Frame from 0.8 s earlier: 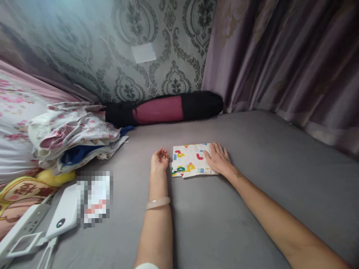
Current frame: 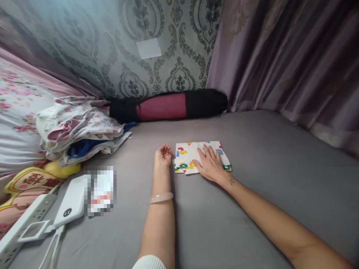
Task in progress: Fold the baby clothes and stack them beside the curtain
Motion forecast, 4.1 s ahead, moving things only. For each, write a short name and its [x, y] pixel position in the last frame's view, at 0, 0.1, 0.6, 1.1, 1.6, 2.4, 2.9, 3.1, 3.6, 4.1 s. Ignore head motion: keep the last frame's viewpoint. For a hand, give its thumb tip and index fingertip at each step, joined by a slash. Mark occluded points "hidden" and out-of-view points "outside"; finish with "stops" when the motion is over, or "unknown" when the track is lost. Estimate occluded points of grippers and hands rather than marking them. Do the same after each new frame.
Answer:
folded white baby garment with colorful print: [201, 157] [201, 157] [199, 158] [201, 159] [231, 157] [298, 154] [305, 153] [309, 153] stops
right hand: [195, 161]/[199, 149] [194, 161]/[198, 150] [215, 151]/[213, 147] [220, 154]/[221, 155] [246, 157]/[248, 158] [314, 149]/[312, 148] [325, 149]/[325, 148] [327, 148]/[329, 147] [319, 150]/[338, 145] [318, 148]/[326, 149]

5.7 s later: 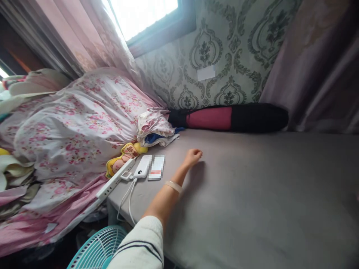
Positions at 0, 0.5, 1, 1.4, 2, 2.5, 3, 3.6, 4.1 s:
pink heart-print baby shirt: [154, 120] [154, 120] [152, 122] [155, 121] [174, 124] [198, 136] [225, 151] [238, 156] [244, 159]
left hand: [202, 153]/[204, 155] [156, 136]/[156, 136] [148, 128]/[147, 128] [155, 124]/[151, 123] [168, 117]/[169, 116] [188, 122]/[194, 125] [222, 130]/[225, 134] [244, 167]/[232, 172] [233, 164]/[230, 166]

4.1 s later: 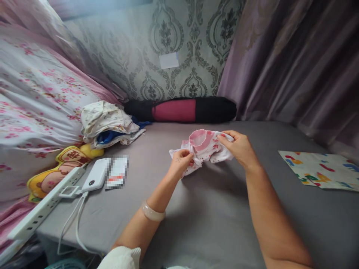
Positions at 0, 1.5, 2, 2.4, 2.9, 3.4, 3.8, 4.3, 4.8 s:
pink heart-print baby shirt: [204, 149] [215, 127] [209, 130] [214, 128] [211, 133] [208, 122] [207, 168] [199, 184] [199, 175]
left hand: [196, 154]/[194, 156] [179, 91]/[179, 93] [184, 95]/[181, 96] [186, 95]/[184, 97] [184, 88]/[180, 92] [169, 88]/[169, 89] [155, 102]/[155, 101] [177, 140]/[179, 141] [180, 138]/[182, 139]
right hand: [218, 136]/[218, 135] [257, 95]/[253, 97] [254, 97]/[251, 98] [258, 99]/[254, 100] [257, 87]/[252, 90] [252, 83]/[246, 86] [277, 93]/[269, 97] [222, 142]/[222, 143] [219, 141]/[218, 142]

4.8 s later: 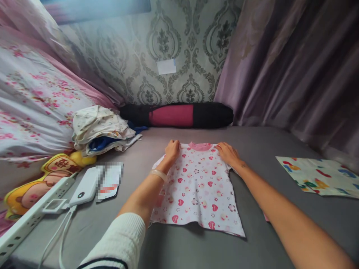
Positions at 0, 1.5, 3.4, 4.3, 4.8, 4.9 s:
pink heart-print baby shirt: [197, 183] [196, 171] stops
left hand: [178, 144]/[179, 145] [162, 198]/[166, 179] unknown
right hand: [218, 147]/[216, 148] [264, 168]/[256, 157] [275, 160]/[274, 158] [229, 159]/[223, 159] stops

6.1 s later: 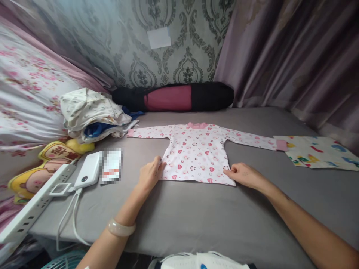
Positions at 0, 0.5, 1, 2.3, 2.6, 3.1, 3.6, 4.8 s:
left hand: [163, 164]/[160, 162] [208, 170]/[202, 154] [214, 174]/[207, 157] [199, 159]/[185, 142] [189, 151]/[183, 143] [188, 151]/[182, 143] [219, 156]/[220, 149] [227, 156]/[223, 148]
right hand: [224, 170]/[236, 177] [199, 151]/[200, 145] [199, 130]/[201, 126] [192, 123]/[189, 123] [191, 136]/[191, 130] [204, 173]/[200, 159] [232, 140]/[225, 138] [221, 128]/[217, 128]

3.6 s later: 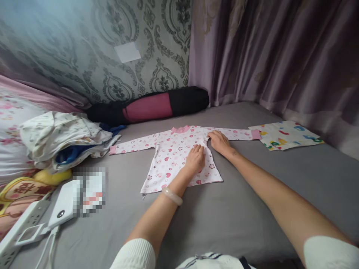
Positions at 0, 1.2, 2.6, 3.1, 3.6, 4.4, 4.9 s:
left hand: [204, 155]/[204, 148] [211, 154]/[207, 146] [206, 146]/[202, 143] [206, 147]/[203, 142] [202, 139]/[202, 135] [211, 136]/[203, 127] [201, 130]/[197, 128]
right hand: [213, 138]/[207, 137] [202, 128]/[199, 128] unknown

